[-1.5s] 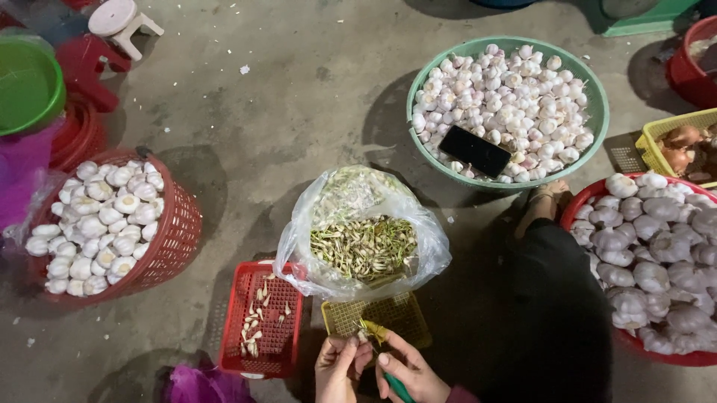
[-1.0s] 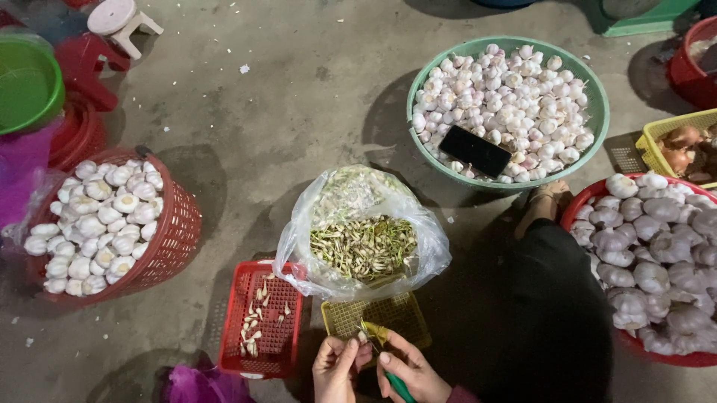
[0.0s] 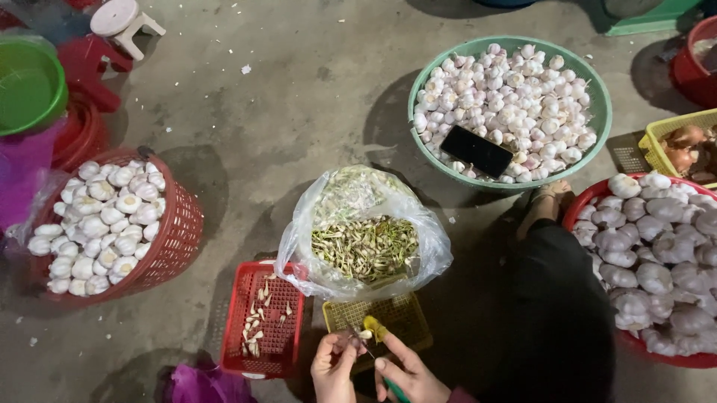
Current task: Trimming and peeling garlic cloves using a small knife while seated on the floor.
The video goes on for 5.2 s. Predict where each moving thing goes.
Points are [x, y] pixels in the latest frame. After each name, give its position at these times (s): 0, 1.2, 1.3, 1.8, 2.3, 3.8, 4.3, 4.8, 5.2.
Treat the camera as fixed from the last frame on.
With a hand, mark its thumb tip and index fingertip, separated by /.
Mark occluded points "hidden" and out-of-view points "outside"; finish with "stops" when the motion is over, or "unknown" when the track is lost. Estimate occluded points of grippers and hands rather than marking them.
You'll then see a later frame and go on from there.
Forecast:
small green-handled knife: [383, 374] [381, 362] [382, 361] [417, 324] [401, 325] [394, 365] stops
garlic clove: hidden hidden hidden hidden [379, 324] [370, 328] [370, 329] [367, 328] [363, 332]
left hand: [354, 350]/[347, 337] [318, 290]/[319, 284] [354, 268]/[361, 258] [364, 252]/[367, 247] [371, 329]/[371, 317] [361, 337]/[361, 334] [362, 338]/[362, 336] [367, 341]/[362, 330] [363, 342]/[364, 328]
right hand: [379, 365]/[371, 326] [381, 355]/[372, 325] [383, 355]/[372, 326] [421, 335]/[416, 297] [401, 333]/[398, 309] [390, 357]/[374, 330] [391, 355]/[376, 330] [390, 355]/[377, 322] [387, 354]/[376, 320]

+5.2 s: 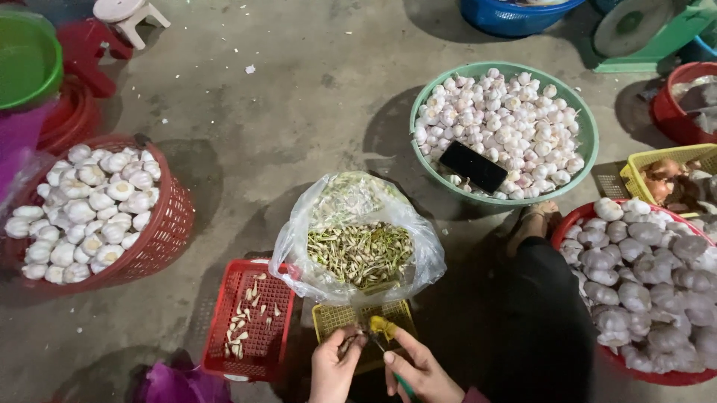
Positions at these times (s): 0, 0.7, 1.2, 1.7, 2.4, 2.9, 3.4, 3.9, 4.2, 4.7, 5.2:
small green-handled knife: [392, 367] [384, 371] [371, 391] [388, 374] [389, 373] [391, 373] [391, 369] [386, 371] [381, 380] [383, 370] [378, 355]
garlic clove: hidden hidden [344, 347] [360, 337] [361, 337] [363, 337] [358, 334] [356, 337] [345, 336] hidden hidden
left hand: [361, 347]/[362, 333] [266, 350]/[241, 318] [335, 333]/[331, 311] [351, 348]/[350, 338] [356, 350]/[350, 345] [361, 352]/[355, 346] [354, 347]/[351, 340] [343, 345]/[347, 330] [349, 351]/[349, 344] [337, 354]/[345, 345] [357, 251]/[354, 249]
right hand: [389, 358]/[377, 324] [381, 361]/[381, 332] [366, 385]/[356, 344] [386, 365]/[373, 331] [384, 362]/[369, 333] [386, 361]/[375, 337] [387, 359]/[377, 325] [387, 362]/[374, 338] [375, 377]/[369, 334] [379, 359]/[372, 336] [382, 361]/[370, 334]

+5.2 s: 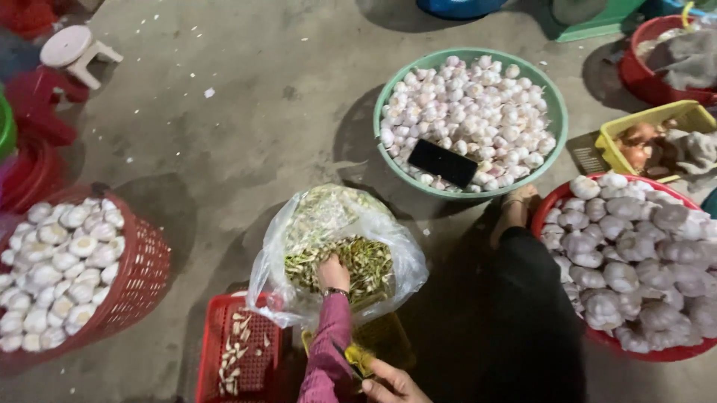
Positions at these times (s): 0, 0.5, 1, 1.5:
small green-handled knife: [361, 381] [375, 379] [380, 378] [375, 398]
garlic clove: hidden hidden [321, 312] [343, 359]
left hand: [340, 264]/[336, 261] [327, 281]/[326, 279] [319, 318]/[321, 300] [335, 369]/[334, 356]
right hand: [365, 387]/[351, 358] [370, 371]/[358, 343] [377, 362]/[379, 336] [371, 387]/[355, 357]

